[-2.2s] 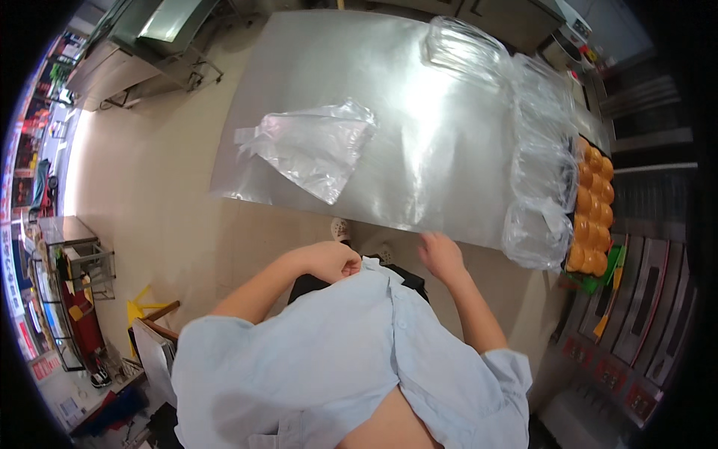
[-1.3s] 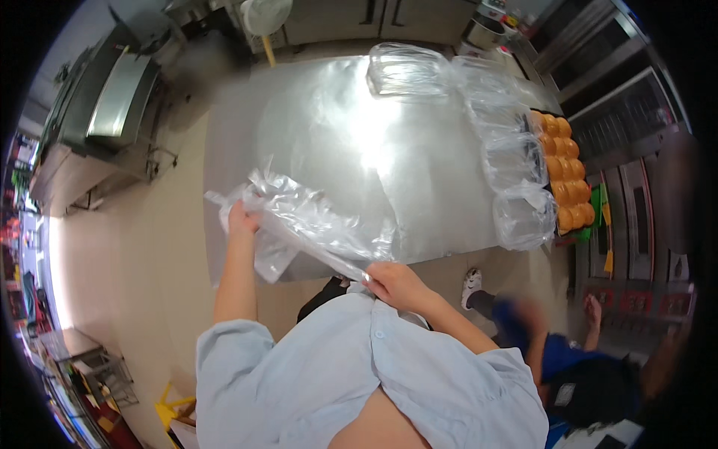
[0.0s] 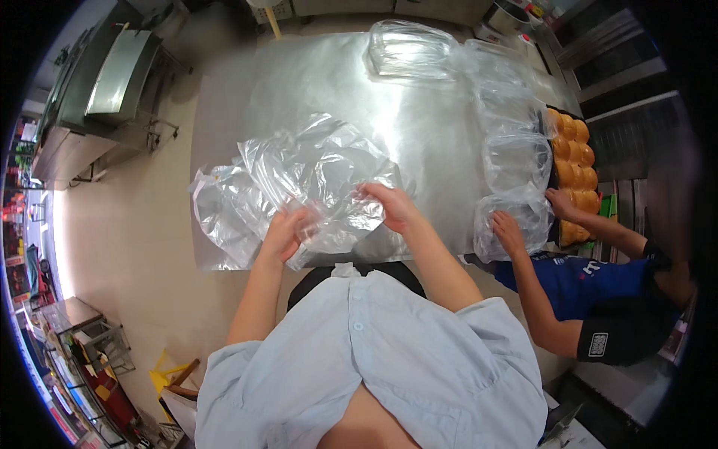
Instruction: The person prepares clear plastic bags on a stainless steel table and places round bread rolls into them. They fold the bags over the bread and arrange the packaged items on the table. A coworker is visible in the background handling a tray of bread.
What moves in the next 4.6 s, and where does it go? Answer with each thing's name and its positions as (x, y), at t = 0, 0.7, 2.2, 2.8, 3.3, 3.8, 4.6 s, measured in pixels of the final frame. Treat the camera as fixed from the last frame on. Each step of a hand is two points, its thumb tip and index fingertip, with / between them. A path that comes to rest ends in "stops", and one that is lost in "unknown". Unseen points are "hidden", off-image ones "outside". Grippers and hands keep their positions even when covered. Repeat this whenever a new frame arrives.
clear plastic bag: (323, 185) (352, 221) (375, 141) (409, 109) (416, 102) stops
clear plastic bag: hidden hidden hidden hidden hidden (265, 204) (285, 211)
left hand: (304, 212)/(300, 196) (265, 202)/(275, 204) (343, 147)/(346, 121) (366, 131)/(359, 104) (395, 106)/(393, 93) (327, 250)/(324, 249) (228, 177)/(237, 175)
right hand: (367, 185)/(358, 186) (427, 218)/(438, 224) (407, 139)/(407, 118) (461, 123)/(464, 107) (440, 103)/(440, 102) (293, 221)/(288, 215) (309, 280)/(309, 276)

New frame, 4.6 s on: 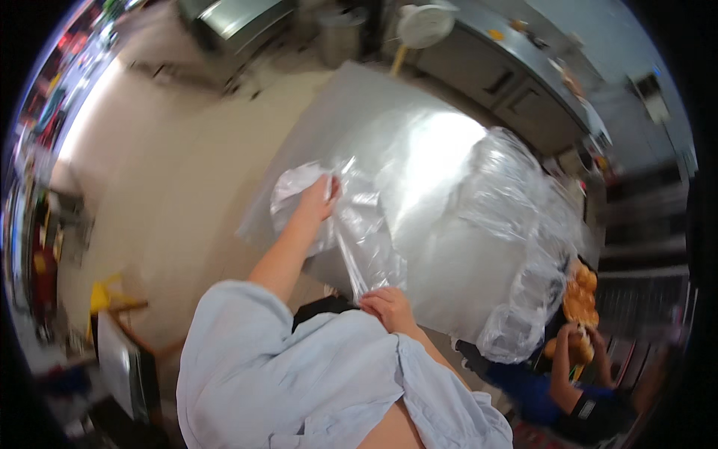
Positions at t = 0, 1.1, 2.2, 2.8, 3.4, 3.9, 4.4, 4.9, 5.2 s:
clear plastic bag: (365, 236) (436, 262) (403, 249) (432, 272) (463, 250) (429, 260) (448, 263) (478, 254) (482, 257)
left hand: (318, 172)/(328, 176) (424, 216)/(434, 224) (384, 254)/(388, 253) (433, 242)/(448, 238) (388, 228)/(390, 222) (396, 254)/(416, 246) (401, 261)/(415, 234) (458, 263)/(465, 239) (379, 269)/(377, 240)
right hand: (364, 307)/(367, 303) (435, 256)/(427, 245) (395, 247)/(394, 258) (457, 242)/(463, 229) (498, 288)/(512, 279) (430, 286)/(441, 262) (465, 298)/(476, 278) (497, 267)/(498, 265) (449, 268)/(453, 259)

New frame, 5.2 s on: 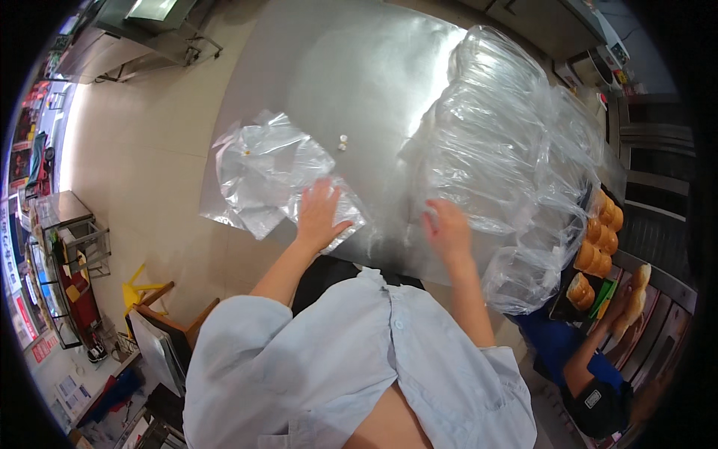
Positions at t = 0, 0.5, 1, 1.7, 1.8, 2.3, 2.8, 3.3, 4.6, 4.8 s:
clear plastic bag: (320, 193) (316, 216) (334, 219) (418, 312) (412, 331) (408, 422) (409, 349) (393, 347) (401, 322) (387, 320)
left hand: (348, 219)/(339, 188) (301, 216)/(299, 211) (296, 189)/(302, 162) (408, 217)/(437, 193) (417, 242)/(454, 215) (376, 403)/(382, 401) (416, 357)/(430, 337) (383, 321)/(404, 306) (379, 318)/(384, 318) (334, 254)/(342, 261)
right hand: (426, 215)/(431, 204) (332, 237)/(339, 231) (323, 229)/(322, 224) (472, 345)/(467, 339) (461, 360)/(456, 354) (425, 420)/(424, 414) (428, 323)/(424, 314) (381, 332)/(401, 297) (397, 324)/(397, 337) (421, 336)/(425, 344)

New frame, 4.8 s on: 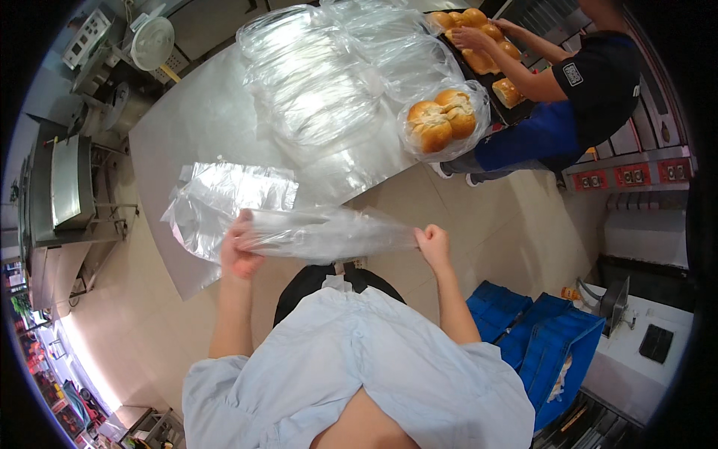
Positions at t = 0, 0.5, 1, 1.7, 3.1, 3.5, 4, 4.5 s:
stack of flat clear plastic bags: (222, 204) (222, 204) (222, 204) (222, 204) (222, 204) (222, 204) (200, 215) (181, 243)
clear plastic bag: (331, 233) (279, 179) (300, 204) (280, 195) (337, 160) (348, 159) stops
left hand: (240, 215)/(242, 211) (178, 187)/(170, 169) (229, 239)/(230, 227) (246, 226)/(235, 201) (288, 179)/(279, 171) (260, 216)/(254, 213) (197, 205)/(200, 191) (176, 273)/(172, 259)
right hand: (406, 236)/(417, 239) (410, 126)/(404, 137) (380, 184)/(387, 176) (311, 168)/(299, 141) (356, 162)/(353, 151) (279, 209)/(273, 196) (270, 230)/(275, 207) (245, 235)/(243, 220)

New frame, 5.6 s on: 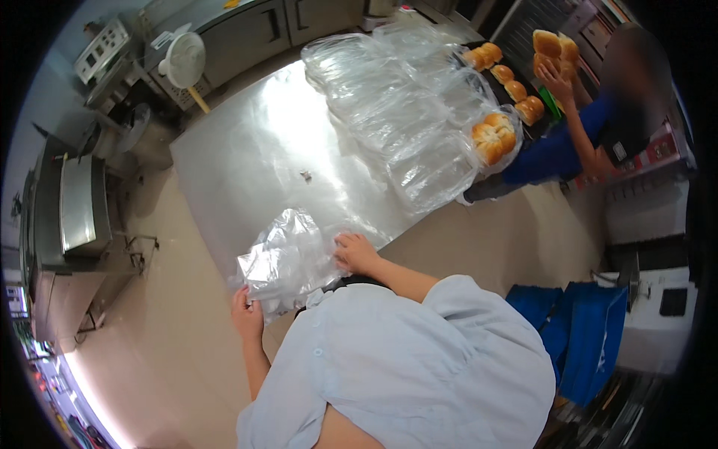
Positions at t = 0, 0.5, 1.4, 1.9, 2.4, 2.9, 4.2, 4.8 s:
clear plastic bag: hidden hidden (283, 259) (290, 233) (295, 244) (319, 234) (276, 244) (290, 260)
left hand: (254, 299)/(249, 289) (265, 314)/(255, 305) (243, 306)/(239, 303) (233, 258)/(230, 253) (268, 303)/(264, 301) (312, 275)/(290, 232) (251, 276)/(245, 270) (238, 281)/(247, 280)
right hand: (338, 260)/(337, 250) (336, 261)/(337, 254) (319, 258)/(324, 251) (355, 224)/(358, 226) (347, 217)/(353, 216) (329, 263)/(328, 259) (291, 239)/(288, 243) (328, 232)/(337, 231)

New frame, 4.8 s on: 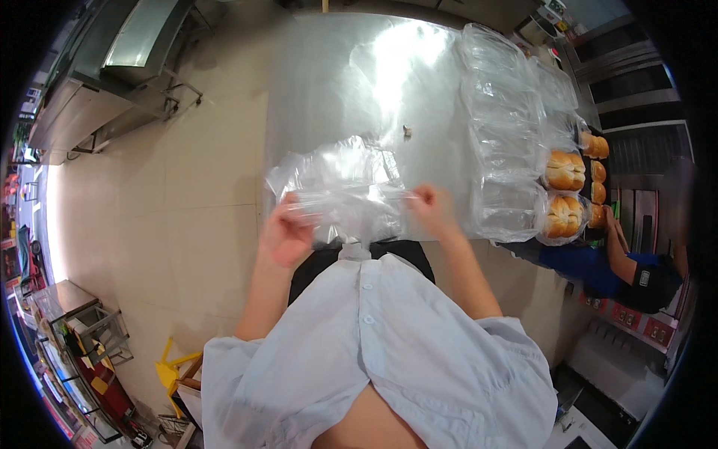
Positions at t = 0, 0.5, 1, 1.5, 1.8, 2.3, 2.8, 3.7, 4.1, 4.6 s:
stack of flat clear plastic bags: (320, 191) (320, 191) (320, 191) (320, 191) (320, 191) (320, 191) (332, 192) stops
clear plastic bag: (350, 200) (388, 133) (408, 65) (390, 69) (394, 53) (405, 41) stops
clear plastic bag: hidden hidden hidden hidden hidden hidden hidden hidden (341, 207) (382, 202)
left hand: (293, 192)/(305, 196) (328, 110)/(334, 83) (331, 82)/(333, 66) (359, 80)/(369, 58) (352, 66)/(345, 43) (376, 45)/(374, 28) (333, 211)/(324, 184) (282, 223)/(283, 213) (280, 234)/(281, 222) (387, 240)/(396, 190)
right hand: (408, 201)/(415, 204) (461, 117)/(453, 98) (477, 73)/(482, 66) (426, 72)/(423, 60) (446, 63)/(447, 58) (437, 46)/(436, 40) (372, 218)/(369, 207) (386, 206)/(392, 198) (395, 205)/(397, 204) (403, 223)/(399, 218)

